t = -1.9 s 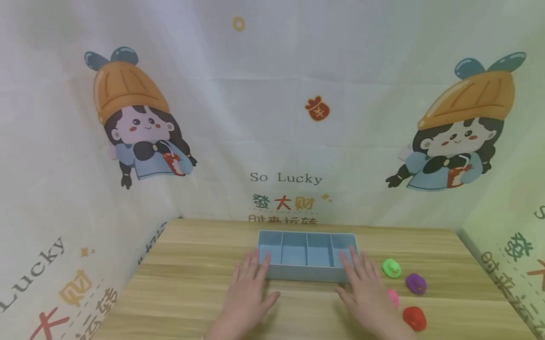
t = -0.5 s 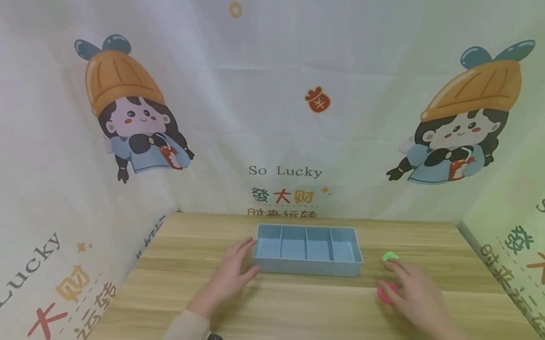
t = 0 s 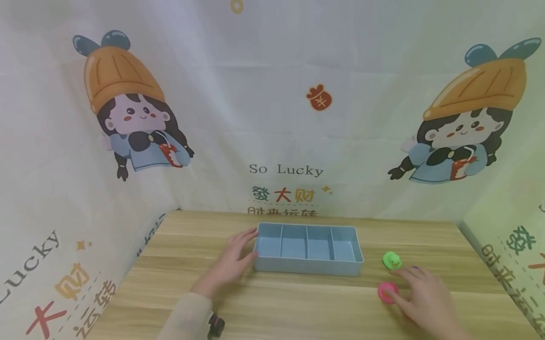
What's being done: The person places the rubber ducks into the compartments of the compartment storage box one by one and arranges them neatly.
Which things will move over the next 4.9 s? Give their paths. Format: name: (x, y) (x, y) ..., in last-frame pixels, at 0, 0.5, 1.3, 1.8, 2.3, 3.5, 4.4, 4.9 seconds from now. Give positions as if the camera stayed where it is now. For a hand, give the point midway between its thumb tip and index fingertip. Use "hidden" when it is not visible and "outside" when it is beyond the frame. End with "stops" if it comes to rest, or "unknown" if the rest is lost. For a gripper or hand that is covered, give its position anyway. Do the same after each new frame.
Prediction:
pink rubber duck: (387, 292) (388, 292) (387, 283) (380, 262) (364, 254) (309, 242) (284, 236) (275, 237)
right hand: (372, 273) (369, 281) (371, 275) (367, 257) (351, 250) (299, 239) (275, 232) (265, 234)

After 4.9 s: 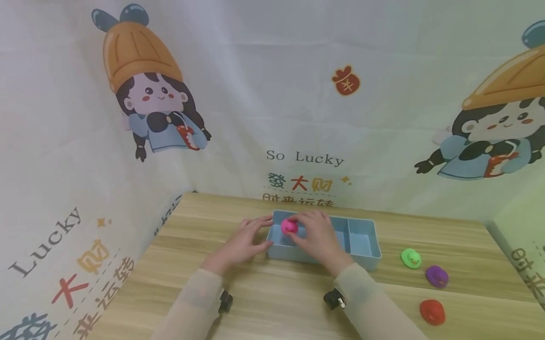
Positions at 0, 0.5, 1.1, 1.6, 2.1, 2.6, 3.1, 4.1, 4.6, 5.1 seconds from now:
right hand: (280, 223) (275, 225) (273, 228) (273, 229) (274, 231) (272, 228) (279, 228) (332, 247) (356, 256) (385, 264)

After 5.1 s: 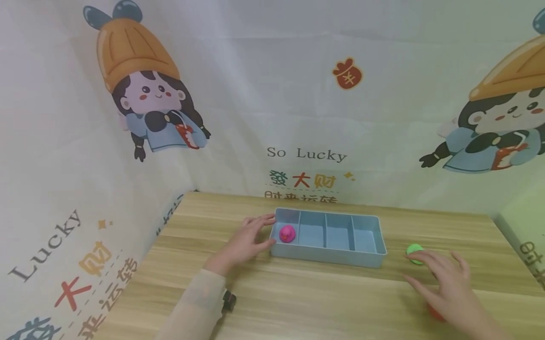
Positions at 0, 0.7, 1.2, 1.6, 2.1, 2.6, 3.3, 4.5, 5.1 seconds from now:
red rubber duck: (435, 313) (435, 313) (435, 313) (441, 307) (437, 305) (430, 291) (404, 268) (360, 244) (343, 237)
right hand: (389, 262) (414, 284) (421, 294) (420, 297) (418, 295) (412, 283) (389, 262) (348, 240) (333, 234)

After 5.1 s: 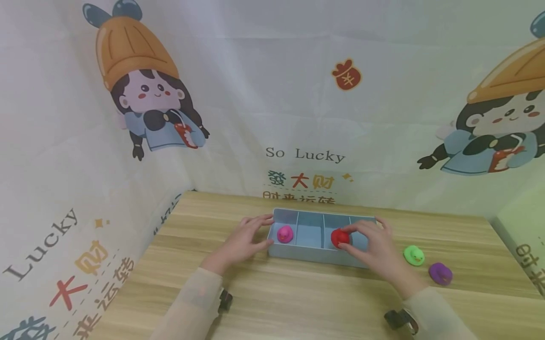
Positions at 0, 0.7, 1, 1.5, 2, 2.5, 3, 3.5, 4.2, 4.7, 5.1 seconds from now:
red rubber duck: (341, 238) (319, 226) (315, 225) (311, 229) (310, 232) stops
right hand: (331, 234) (310, 223) (305, 222) (300, 226) (300, 229) (299, 231) (300, 232) (300, 229) (331, 234) (358, 230) (380, 233)

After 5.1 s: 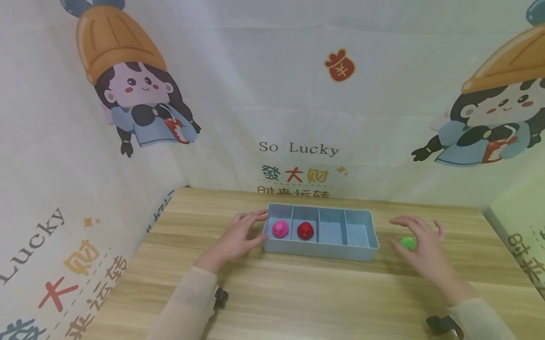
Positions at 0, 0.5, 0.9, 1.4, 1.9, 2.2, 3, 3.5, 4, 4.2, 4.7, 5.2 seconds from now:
green rubber duck: (408, 244) (408, 244) (408, 247) (407, 246) (408, 247) (410, 248) (403, 236) (387, 222) (367, 218) (361, 218) (345, 219) (334, 223)
right hand: (375, 226) (390, 238) (395, 241) (394, 242) (393, 242) (394, 241) (388, 230) (374, 219) (354, 215) (348, 214) (334, 216) (324, 221)

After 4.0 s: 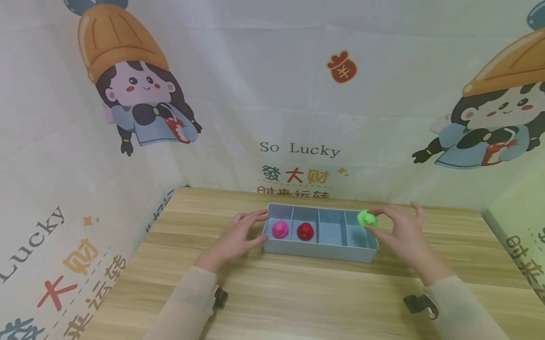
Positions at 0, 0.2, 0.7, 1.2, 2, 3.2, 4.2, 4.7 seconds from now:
green rubber duck: (367, 219) (361, 219) (345, 219) (335, 224) (330, 228) (329, 232) stops
right hand: (354, 216) (349, 215) (334, 217) (324, 221) (319, 226) (318, 229) (353, 220) (388, 238)

